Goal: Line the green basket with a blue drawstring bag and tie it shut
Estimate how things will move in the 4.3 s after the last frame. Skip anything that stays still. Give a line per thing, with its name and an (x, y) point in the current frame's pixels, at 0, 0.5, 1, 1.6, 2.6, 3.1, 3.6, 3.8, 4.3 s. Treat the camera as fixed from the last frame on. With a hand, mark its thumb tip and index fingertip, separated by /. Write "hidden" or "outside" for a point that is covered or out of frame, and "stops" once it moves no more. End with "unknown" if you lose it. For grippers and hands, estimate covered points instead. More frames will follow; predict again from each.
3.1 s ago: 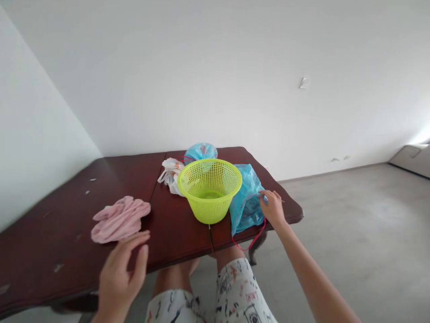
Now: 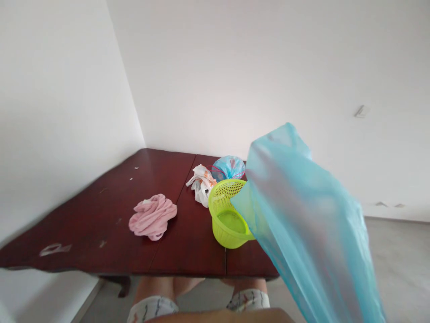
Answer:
blue drawstring bag with red string: hidden (269, 244) (235, 228) (238, 228) (240, 231) (246, 210) (241, 207) (239, 206) (243, 208)

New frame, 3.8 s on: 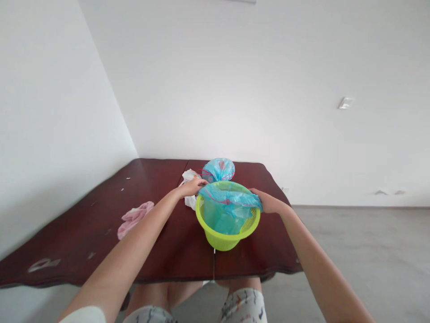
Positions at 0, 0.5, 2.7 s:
blue drawstring bag with red string: (227, 206) (228, 207) (225, 218)
left hand: (209, 192)/(210, 189) (199, 219)/(200, 214) (221, 207)/(219, 210)
right hand: (253, 208)/(244, 195) (261, 227)/(258, 215) (221, 216)/(222, 215)

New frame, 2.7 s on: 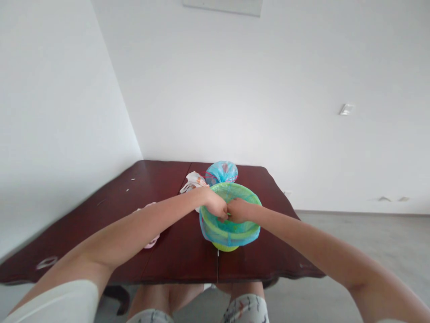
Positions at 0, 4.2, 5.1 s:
left hand: (227, 208)/(224, 211) (208, 244)/(202, 234) (208, 238)/(210, 240)
right hand: (226, 217)/(227, 217) (264, 288)/(262, 278) (252, 243)/(249, 242)

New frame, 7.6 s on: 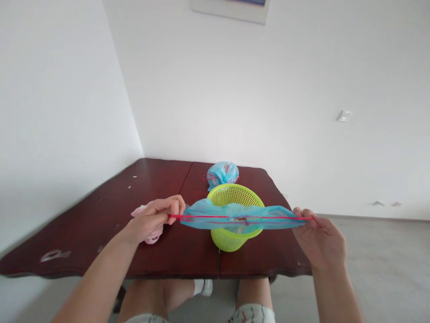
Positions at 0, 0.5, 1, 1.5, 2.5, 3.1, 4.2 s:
blue drawstring bag with red string: (234, 217) (234, 214) (236, 203) (240, 202) (233, 223) (234, 218) (229, 223)
crumpled white plastic bag with orange print: (236, 223) (239, 214) (243, 213) hidden hidden hidden hidden
left hand: (177, 209)/(163, 221) (193, 186)/(180, 160) (185, 183)/(200, 154) (212, 167)/(200, 155) unknown
right hand: (313, 214)/(314, 225) (304, 208)/(299, 211) (317, 202)/(290, 173) (301, 190)/(292, 177) (241, 192)/(232, 186) (253, 193)/(253, 208) (254, 203)/(242, 196)

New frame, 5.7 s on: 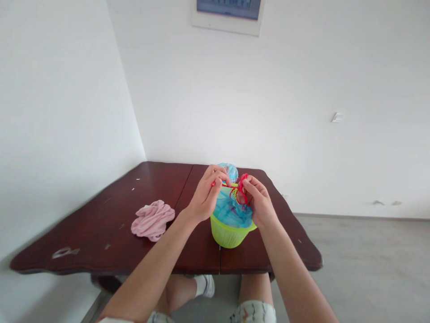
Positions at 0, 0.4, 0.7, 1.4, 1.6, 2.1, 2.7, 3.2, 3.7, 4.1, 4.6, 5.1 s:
blue drawstring bag with red string: (232, 210) (233, 207) (235, 211) (234, 209) (234, 207) (232, 200) (229, 200) (232, 199) (232, 197) (234, 204) (240, 216) (236, 214)
left hand: (221, 179)/(232, 189) (211, 181)/(225, 188) (235, 195)/(236, 184) (218, 179)/(214, 195) (202, 169)/(203, 184) (176, 165)/(180, 149) (193, 172)/(172, 157) (191, 179)/(184, 161) (190, 173)/(183, 164) (219, 173)/(218, 147) (263, 185)/(253, 181) (247, 169)/(243, 181)
right hand: (243, 179)/(245, 188) (256, 176)/(256, 182) (249, 182)/(247, 174) (259, 191)/(253, 198) (268, 188)/(259, 194) (287, 190)/(283, 196) (279, 198)/(286, 213) (300, 199)/(303, 179) (287, 189)/(310, 172) (253, 176)/(250, 184) (243, 175)/(245, 176) (250, 179)/(253, 189)

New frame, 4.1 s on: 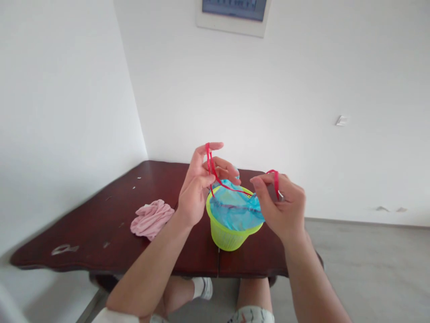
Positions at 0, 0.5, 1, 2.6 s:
blue drawstring bag with red string: (235, 208) (241, 220) (237, 217) (246, 216)
left hand: (220, 175)/(220, 149) (265, 189)/(255, 184) (249, 171)/(244, 183) (233, 212)/(243, 210)
right hand: (255, 179)/(252, 187) (245, 178)/(247, 180) (251, 182)/(255, 192) (256, 176)/(259, 192)

